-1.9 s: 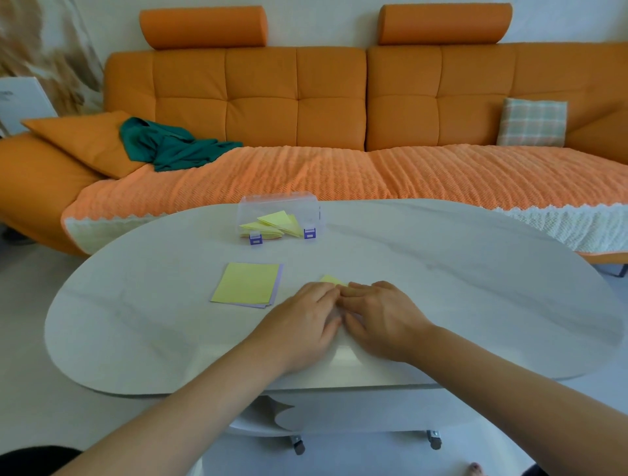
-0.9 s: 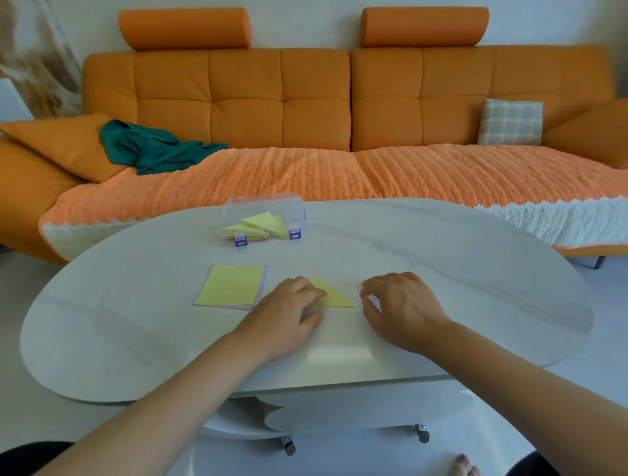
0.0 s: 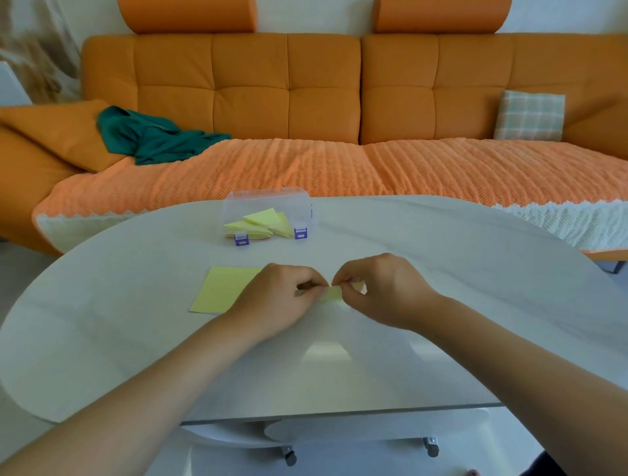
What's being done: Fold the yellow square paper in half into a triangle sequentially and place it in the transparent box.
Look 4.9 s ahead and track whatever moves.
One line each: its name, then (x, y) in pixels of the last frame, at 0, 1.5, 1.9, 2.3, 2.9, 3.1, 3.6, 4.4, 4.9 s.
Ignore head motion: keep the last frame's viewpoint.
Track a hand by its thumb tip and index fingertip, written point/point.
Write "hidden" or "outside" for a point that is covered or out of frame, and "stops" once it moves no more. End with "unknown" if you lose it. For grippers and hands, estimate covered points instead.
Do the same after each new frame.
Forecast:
yellow paper folded into a triangle: (332, 293) (320, 286) (328, 287) (323, 305) (314, 258) (319, 257) (321, 270) (338, 288) (331, 312)
left hand: (322, 287)/(328, 289) (307, 274)/(305, 285) (274, 267)/(274, 277) (315, 287)/(320, 289) (319, 268)/(311, 268) (322, 265)/(318, 257) (315, 256)/(324, 256) (310, 280)/(318, 270) (312, 303)/(317, 306)
right hand: (344, 283)/(333, 285) (335, 263)/(333, 268) (350, 257)/(347, 264) (334, 268)/(328, 232) (326, 269)/(327, 270) (331, 258)/(333, 266) (331, 260)/(333, 253) (342, 276)/(341, 280) (336, 298)/(337, 301)

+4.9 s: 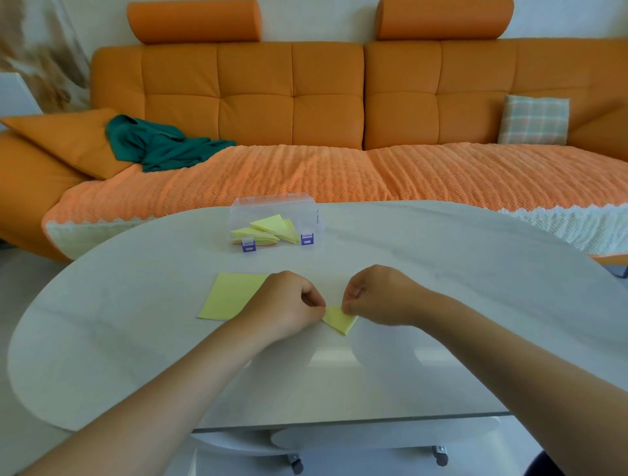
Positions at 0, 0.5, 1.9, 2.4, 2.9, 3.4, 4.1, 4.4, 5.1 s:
yellow paper folded into a triangle: (339, 319) (343, 326) (351, 316) (347, 317) (346, 318) (350, 308) (325, 294) (328, 301) (321, 289)
left hand: (321, 310)/(326, 313) (318, 313)/(339, 320) (341, 346)/(355, 321) (343, 351)/(354, 326) (342, 356)/(342, 337) (338, 315)/(340, 311) (320, 273)/(325, 283) (325, 276)/(327, 286) (317, 271)/(322, 279)
right hand: (344, 305)/(345, 308) (338, 309)/(341, 313) (367, 298)/(360, 302) (354, 312)/(358, 303) (356, 309)/(356, 305) (371, 304)/(355, 302) (335, 274)/(335, 281) (334, 276)/(333, 282) (331, 269)/(334, 275)

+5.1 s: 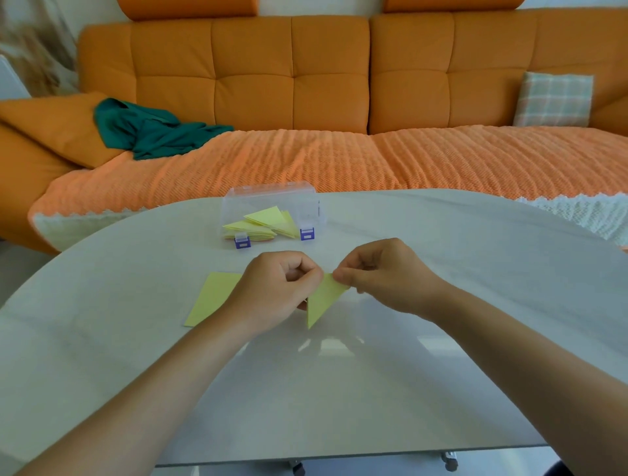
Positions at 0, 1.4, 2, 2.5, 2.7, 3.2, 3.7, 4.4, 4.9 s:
yellow paper folded into a triangle: (323, 295) (341, 288) (332, 269) (298, 215) (261, 196) (253, 225) (258, 221) stops
left hand: (318, 273)/(323, 283) (323, 275)/(328, 288) (317, 260)/(323, 261) (235, 232)/(234, 245) (217, 222)/(224, 221) (231, 234)/(241, 222) (223, 229)/(232, 211) (234, 316)/(221, 260) (219, 278)/(210, 241)
right hand: (334, 272)/(337, 278) (339, 260)/(339, 271) (331, 244)/(329, 253) (312, 209)/(312, 214) (273, 191)/(277, 193) (255, 219)/(263, 219) (262, 198)/(256, 207) (238, 306)/(249, 271) (246, 273)/(255, 274)

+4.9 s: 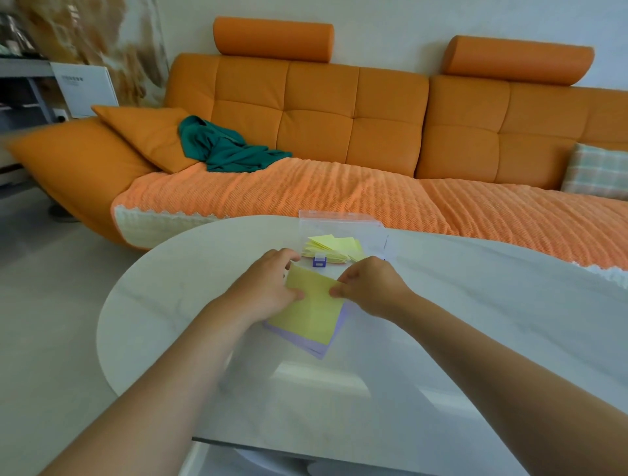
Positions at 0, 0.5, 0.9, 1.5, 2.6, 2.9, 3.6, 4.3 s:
yellow square paper sheet: (310, 302) (356, 272) (411, 283) (434, 289) (429, 289) (429, 296) (445, 297) (441, 299)
left hand: (306, 291)/(299, 256) (328, 268)/(330, 264) (373, 280)/(377, 282) (391, 298)/(419, 292) (400, 285)/(402, 280) (407, 290)/(413, 286) (416, 288)/(430, 287) (416, 288)/(419, 268)
right hand: (328, 290)/(338, 293) (377, 269)/(371, 277) (417, 312)/(413, 286) (427, 297)/(429, 301) (428, 312)/(430, 306) (427, 295)/(433, 304) (430, 287)/(430, 290) (436, 286)/(415, 285)

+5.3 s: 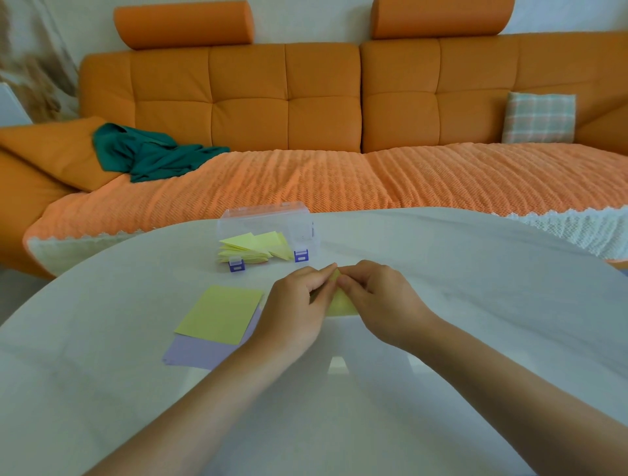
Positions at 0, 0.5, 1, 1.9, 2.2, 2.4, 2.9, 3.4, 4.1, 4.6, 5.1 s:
yellow square paper sheet: (339, 299) (343, 307) (335, 326) (338, 337) (341, 337) (336, 336) (328, 330) (326, 339) (317, 341) (328, 337) (336, 339)
left hand: (333, 280)/(339, 261) (331, 290)/(333, 269) (320, 307)/(326, 292) (321, 340)/(334, 331) (324, 363)/(328, 353) (326, 379)/(324, 364) (337, 382)/(346, 351) (309, 367)/(308, 365) (292, 361)/(300, 331) (336, 385)/(328, 339) (326, 355)/(324, 343)
right hand: (342, 273)/(326, 282) (340, 282)/(338, 295) (332, 301)/(334, 313) (339, 307)/(330, 321) (338, 310)/(331, 318) (335, 310)/(331, 317) (344, 338)/(335, 344) (350, 360)/(339, 355) (343, 360)/(331, 356) (363, 354)/(352, 345) (367, 345)/(358, 334)

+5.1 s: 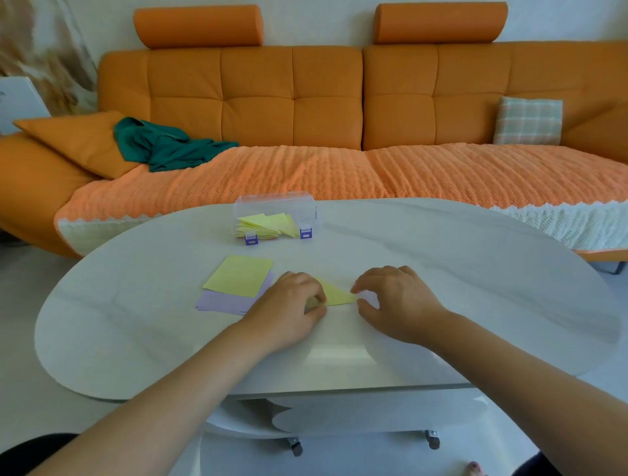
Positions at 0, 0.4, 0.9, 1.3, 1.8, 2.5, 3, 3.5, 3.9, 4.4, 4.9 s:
yellow square paper sheet: (334, 293) (330, 288) (323, 292) (313, 286) (313, 286) (327, 281) (324, 273) (318, 250) (316, 242) (322, 252) (331, 260)
left hand: (325, 304)/(324, 297) (320, 284)/(325, 288) (324, 270)/(321, 279) (304, 271)/(299, 279) (318, 264)/(319, 271) (285, 253)/(288, 261) (317, 258)/(319, 263) (308, 250)/(317, 256) (317, 250)/(318, 238) (313, 241)/(322, 246) (313, 248)/(318, 238)
right hand: (358, 297)/(351, 291) (334, 285)/(331, 285) (334, 267)/(332, 271) (350, 266)/(349, 269) (323, 265)/(324, 270) (344, 255)/(344, 260) (337, 260)/(334, 229) (335, 264)/(329, 244) (327, 249)/(331, 252) (328, 247)/(333, 239) (337, 253)/(336, 256)

